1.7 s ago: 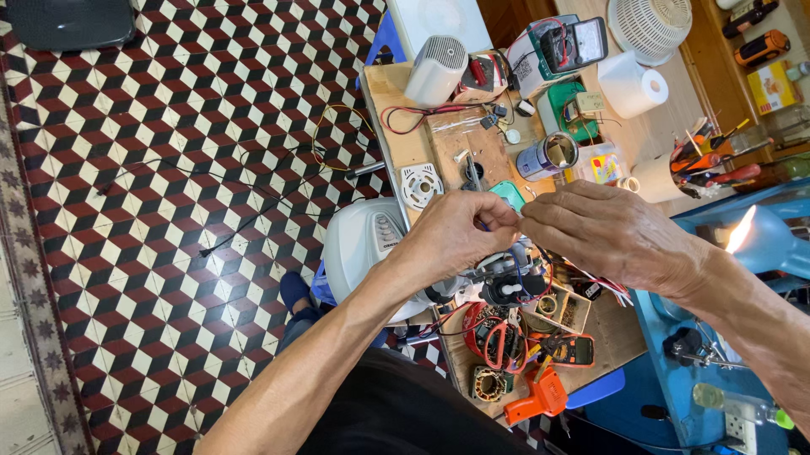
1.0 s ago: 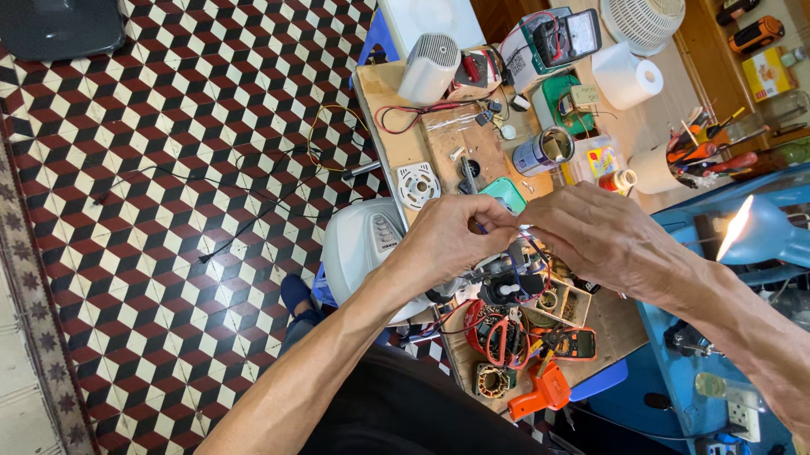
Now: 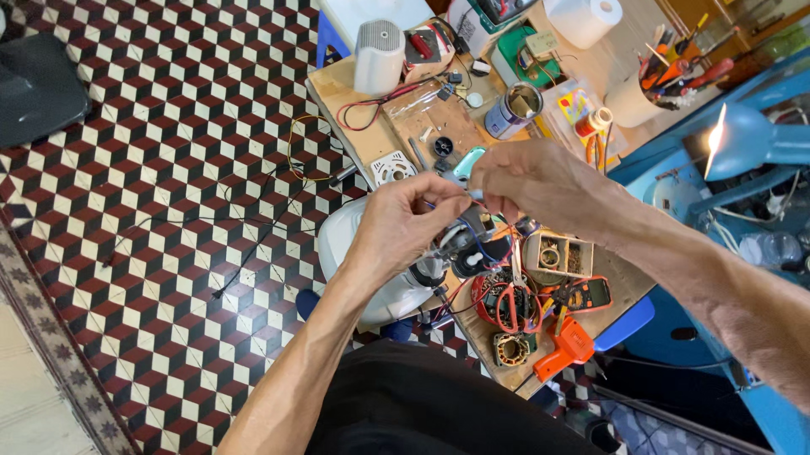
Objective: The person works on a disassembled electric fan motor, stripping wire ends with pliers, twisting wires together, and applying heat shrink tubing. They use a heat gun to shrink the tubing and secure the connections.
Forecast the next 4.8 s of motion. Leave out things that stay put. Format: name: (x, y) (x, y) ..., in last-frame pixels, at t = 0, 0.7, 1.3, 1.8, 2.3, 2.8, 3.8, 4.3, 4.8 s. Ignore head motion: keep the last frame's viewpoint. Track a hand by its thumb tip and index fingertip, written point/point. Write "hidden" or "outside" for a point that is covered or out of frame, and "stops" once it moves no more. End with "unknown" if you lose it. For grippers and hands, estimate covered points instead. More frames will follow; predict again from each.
red-handled scissors: (516, 293) (516, 293) (516, 293) (516, 293) (516, 293) (516, 293) (516, 293) (516, 293) (565, 316)
green-lidded plastic box: (472, 166) (472, 166) (472, 166) (472, 166) (518, 206) (488, 195) (464, 202) stops
yellow-handled wire stripper: (559, 303) (559, 303) (559, 303) (559, 303) (559, 303) (550, 321) (589, 322) (575, 310) (575, 310)
black heat shrink tubing piece: hidden hidden hidden hidden hidden hidden (500, 275) (477, 279) (476, 270)
left hand: (465, 206)/(466, 203) (534, 348)/(543, 339) (494, 344)/(487, 348) (436, 342)/(440, 340) (496, 263)/(478, 236) (470, 239)/(476, 213) (491, 287)/(490, 279) (462, 296)/(460, 291) (486, 266)/(482, 262)
right hand: (477, 175)/(475, 190) (549, 327)/(541, 318) (503, 356)/(487, 375) (544, 413)/(531, 408) (551, 346)/(557, 345) (540, 334)/(544, 330) (593, 331)/(592, 333) (506, 340)/(522, 337) (549, 357)/(533, 345)

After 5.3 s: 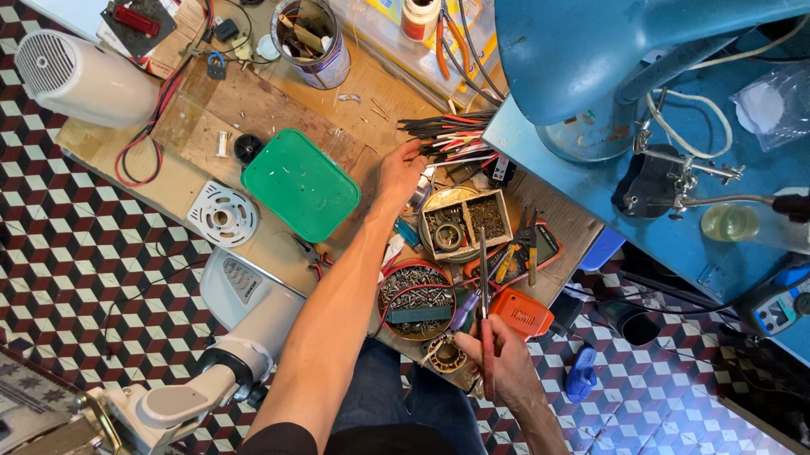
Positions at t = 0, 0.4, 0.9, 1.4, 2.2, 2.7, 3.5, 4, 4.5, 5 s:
red-handled scissors: (485, 313) (487, 291) (466, 205) (455, 193) (457, 197) (449, 286) outside stops
black heat shrink tubing piece: (395, 214) (413, 183) (437, 142) (426, 138) (427, 138) hidden hidden outside outside outside
left hand: (420, 158)/(416, 141) (423, 159)/(421, 150) (431, 136)/(431, 133) (425, 141)/(427, 138) (427, 143)/(429, 140) (393, 192)/(407, 196) outside outside outside outside
right hand: (461, 339)/(471, 342) (465, 314)/(474, 325) (463, 211)/(457, 240) (447, 198)/(447, 229) (448, 203)/(454, 230) (435, 302)/(473, 298) outside outside outside outside

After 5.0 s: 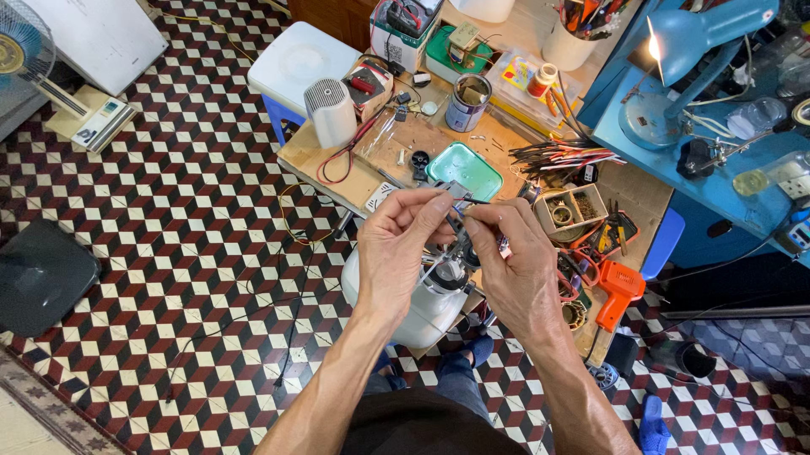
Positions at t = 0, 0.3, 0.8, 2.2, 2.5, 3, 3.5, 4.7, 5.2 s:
black heat shrink tubing piece: (452, 215) (402, 177) (412, 195) (417, 192) (420, 194) (419, 194) (417, 195) (426, 197) (435, 195)
blue motor wire: (461, 212) (455, 208) (446, 207) stops
left hand: (440, 205)/(443, 196) (381, 164)/(387, 162) (395, 185)/(394, 172) (395, 182)/(398, 170) (400, 185)/(400, 170) (400, 186)/(399, 172) (397, 185)/(396, 172) (410, 187)/(403, 172) (417, 190)/(415, 168)

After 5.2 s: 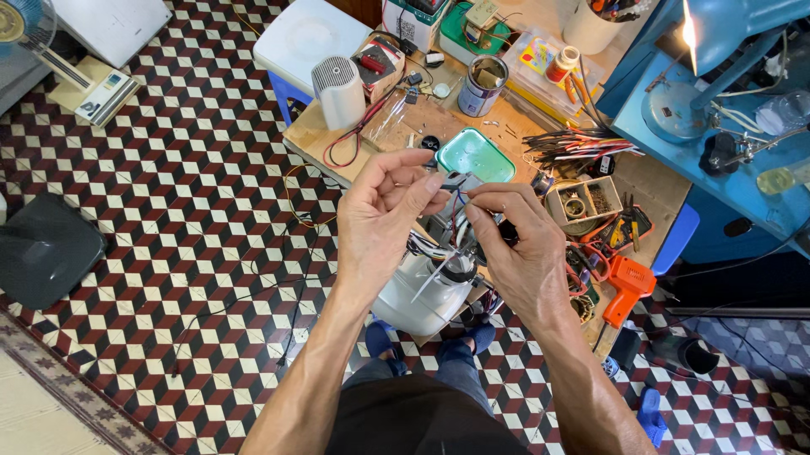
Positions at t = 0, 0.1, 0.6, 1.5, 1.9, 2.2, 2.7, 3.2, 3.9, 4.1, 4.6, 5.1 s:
black heat shrink tubing piece: hidden hidden hidden hidden (420, 197) (430, 197) (431, 198) (442, 202) (465, 204) (487, 203) hidden hidden
blue motor wire: (461, 198) (459, 199) hidden hidden hidden hidden hidden hidden hidden (465, 196) (479, 189) (510, 184)
red motor wire: hidden hidden hidden hidden (454, 203) (452, 207) (449, 204) (453, 209) (458, 197) (460, 193) (464, 183) (472, 188)
left hand: (432, 182)/(430, 158) (429, 183)/(430, 158) (454, 214)/(460, 191) (433, 199)/(437, 201) (404, 183)/(406, 168) (414, 183)/(412, 162) (416, 184)/(412, 159) (427, 190)/(422, 159) (443, 204)/(452, 192) (435, 195)/(444, 186) (441, 187)/(446, 167) (456, 208)/(455, 191)
right hand: (472, 212)/(475, 204) (472, 213)/(475, 203) (477, 211)/(479, 202) (458, 214)/(464, 203) (472, 211)/(461, 201) (466, 216)/(464, 213) (470, 216)/(467, 211) (464, 215)/(464, 209) (474, 217)/(480, 203) (492, 219)/(499, 204) (490, 204)/(498, 197) (520, 196)/(514, 192)

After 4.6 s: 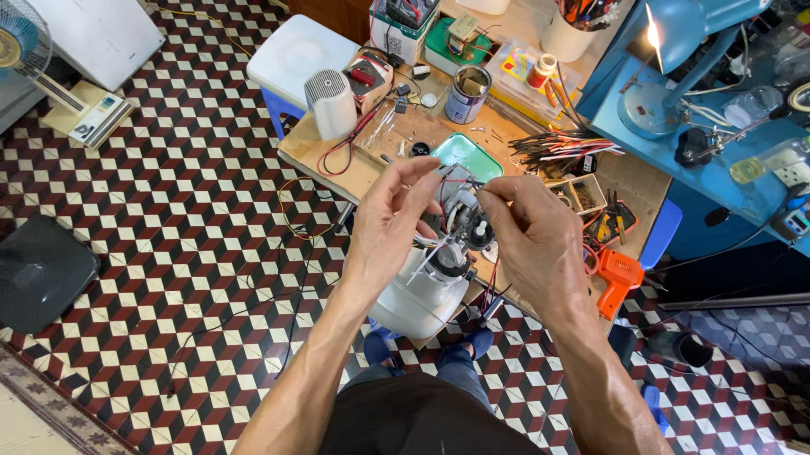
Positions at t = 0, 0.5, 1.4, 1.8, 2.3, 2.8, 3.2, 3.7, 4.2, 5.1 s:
blue motor wire: (471, 185) (500, 180) (484, 182) (487, 187) (475, 190) (478, 190) (467, 199) (475, 194) (482, 201) (460, 214)
left hand: (434, 184)/(439, 166) (449, 205)/(448, 189) (441, 203)/(440, 187) (456, 204)/(466, 193) (449, 209)/(449, 185) (456, 226)/(447, 190) (457, 224)/(435, 180) (452, 217)/(451, 202) (453, 217)/(458, 207) (463, 224)/(470, 220)
right hand: (482, 198)/(489, 192) (509, 190)/(503, 187) (489, 200)/(485, 193) (482, 204)/(475, 194) (468, 212)/(469, 200) (475, 208)/(468, 195) (464, 216)/(461, 200) (467, 207)/(458, 194) (471, 216)/(475, 213) (482, 231)/(488, 222)

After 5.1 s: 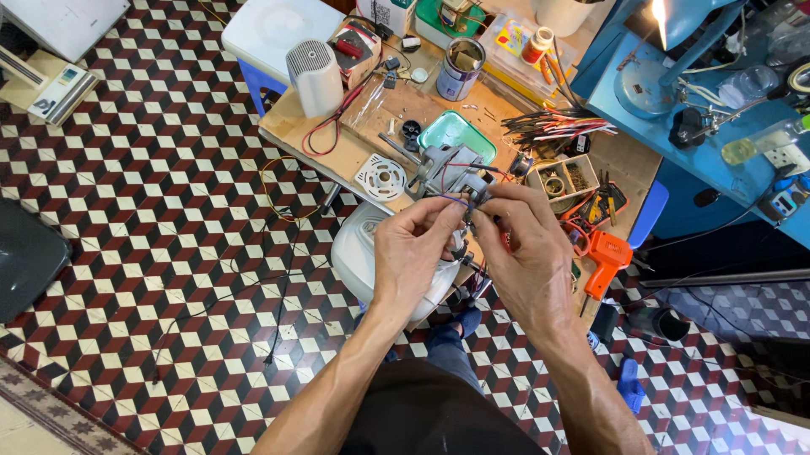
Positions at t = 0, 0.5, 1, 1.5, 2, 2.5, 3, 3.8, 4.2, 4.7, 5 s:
blue motor wire: (454, 198) (496, 162) (470, 155) (450, 184) (441, 191) (430, 205) (432, 204) (432, 198) (431, 205) (457, 213) (461, 215)
left hand: (457, 209)/(463, 204) (449, 213)/(449, 199) (440, 205)/(443, 193) (442, 206)/(442, 190) (434, 205)/(435, 190) (420, 216)/(421, 198) (422, 215)/(427, 193) (430, 211)/(430, 191) (428, 214)/(432, 197) (444, 214)/(452, 205) (445, 217)/(456, 205)
right hand: (478, 216)/(484, 206) (504, 187)/(500, 173) (480, 155)/(469, 142) (471, 184)/(460, 173) (465, 191)/(451, 182) (452, 214)/(455, 211) (450, 213)/(448, 208) (455, 212)/(454, 211) (456, 214)/(443, 205) (463, 200)/(443, 206) (467, 205)/(441, 219)

